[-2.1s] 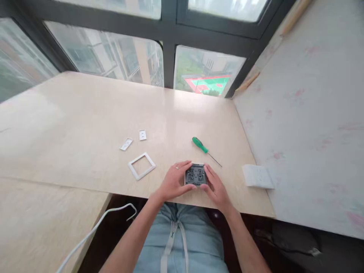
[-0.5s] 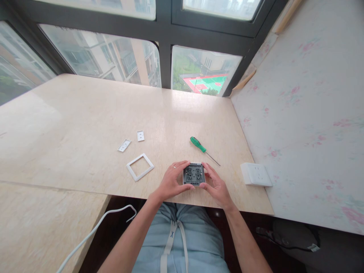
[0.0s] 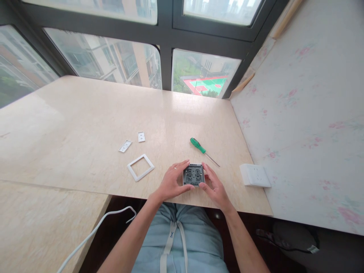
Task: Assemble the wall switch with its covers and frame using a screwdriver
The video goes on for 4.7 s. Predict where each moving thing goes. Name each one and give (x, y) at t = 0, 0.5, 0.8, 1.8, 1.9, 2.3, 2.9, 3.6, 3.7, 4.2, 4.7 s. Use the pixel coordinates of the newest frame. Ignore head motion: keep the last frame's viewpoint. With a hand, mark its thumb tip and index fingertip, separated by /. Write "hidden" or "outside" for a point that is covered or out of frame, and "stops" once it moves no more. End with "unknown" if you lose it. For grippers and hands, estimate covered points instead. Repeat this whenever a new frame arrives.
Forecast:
green-handled screwdriver: (201, 149) (201, 149) (201, 149) (201, 149) (201, 149) (200, 146) (227, 144) (219, 156) (219, 157) (220, 157) (214, 157)
left hand: (194, 188)/(191, 162) (199, 186)/(198, 163) stops
right hand: (200, 183)/(204, 164) (202, 182)/(204, 164) (202, 183)/(202, 166) (213, 169)/(210, 159) (212, 160)/(209, 152) (195, 148)/(195, 147) (229, 143)/(234, 131) (221, 157)/(222, 146) (221, 157)/(223, 146) (223, 157)/(224, 146) (215, 161)/(223, 141)

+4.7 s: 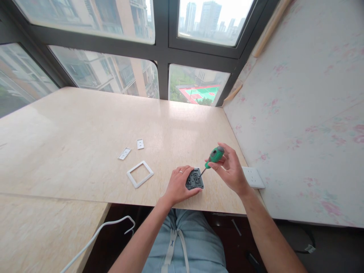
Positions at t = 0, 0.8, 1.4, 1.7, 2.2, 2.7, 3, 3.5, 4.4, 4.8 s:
green-handled screwdriver: (210, 161) (210, 171) (216, 163) (210, 165) (213, 168) (233, 187) (216, 197) stops
right hand: (211, 164)/(217, 145) (212, 174)/(207, 166) (211, 162)/(218, 152) (216, 160)/(208, 151) (219, 165)/(213, 156) (230, 161)/(224, 161) (201, 191)/(200, 170) (199, 196)/(197, 169) stops

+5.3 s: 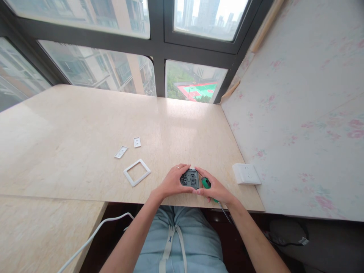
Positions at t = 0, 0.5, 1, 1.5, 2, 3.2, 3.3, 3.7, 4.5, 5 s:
green-handled screwdriver: (212, 193) (212, 193) (224, 178) (214, 158) (209, 158) (210, 153) (211, 153) (205, 174) (202, 181) (199, 178)
left hand: (196, 193)/(193, 165) (197, 192)/(195, 167) (196, 192)/(195, 167) (197, 190)/(194, 166) (197, 190)/(194, 166) (197, 190)/(194, 166) (197, 191)/(194, 166) (197, 191)/(191, 162) (187, 192)/(183, 161) (186, 193)/(185, 163)
right hand: (197, 191)/(195, 167) (196, 192)/(195, 167) (226, 157)/(224, 159) (220, 140)/(220, 146) (211, 140)/(213, 146) (212, 129)/(214, 138) (213, 130)/(215, 138) (192, 188)/(185, 164) (196, 188)/(186, 167) (196, 190)/(185, 166)

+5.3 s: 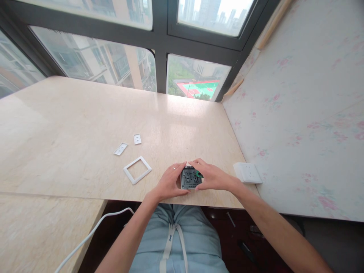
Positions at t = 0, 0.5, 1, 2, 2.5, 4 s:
green-handled screwdriver: (202, 176) (208, 178) (214, 177) (211, 182) (211, 179) (214, 180)
right hand: (198, 189)/(187, 165) (198, 191)/(190, 168) (202, 180)/(198, 174) (203, 188)/(194, 170) (203, 189)/(194, 167) (201, 189)/(196, 168)

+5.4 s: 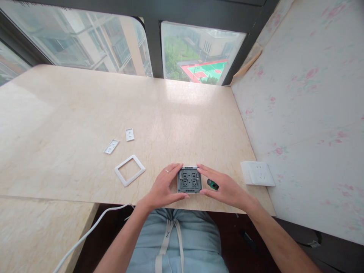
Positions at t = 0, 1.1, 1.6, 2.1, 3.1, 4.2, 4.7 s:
green-handled screwdriver: (216, 186) (217, 187) (216, 187) (244, 183) (225, 177) (217, 183) (214, 179)
left hand: (188, 197)/(183, 164) (188, 195)/(184, 165) (201, 193)/(198, 165) (201, 195)/(197, 167) stops
right hand: (202, 191)/(195, 169) (202, 191)/(195, 169) (202, 190)/(196, 168) (247, 168)/(238, 160) (244, 161)/(235, 172) (212, 184)/(213, 184) (226, 179)/(217, 167)

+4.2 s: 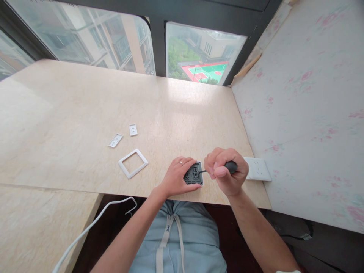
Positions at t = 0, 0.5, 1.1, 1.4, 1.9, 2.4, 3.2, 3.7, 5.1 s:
right hand: (215, 169)/(216, 171) (228, 165)/(220, 155) (216, 176)/(224, 159) (233, 175)/(227, 153) (217, 167)/(218, 154) (225, 169)/(218, 154) (220, 168)/(214, 146) (215, 164)/(213, 143) (214, 165)/(209, 148)

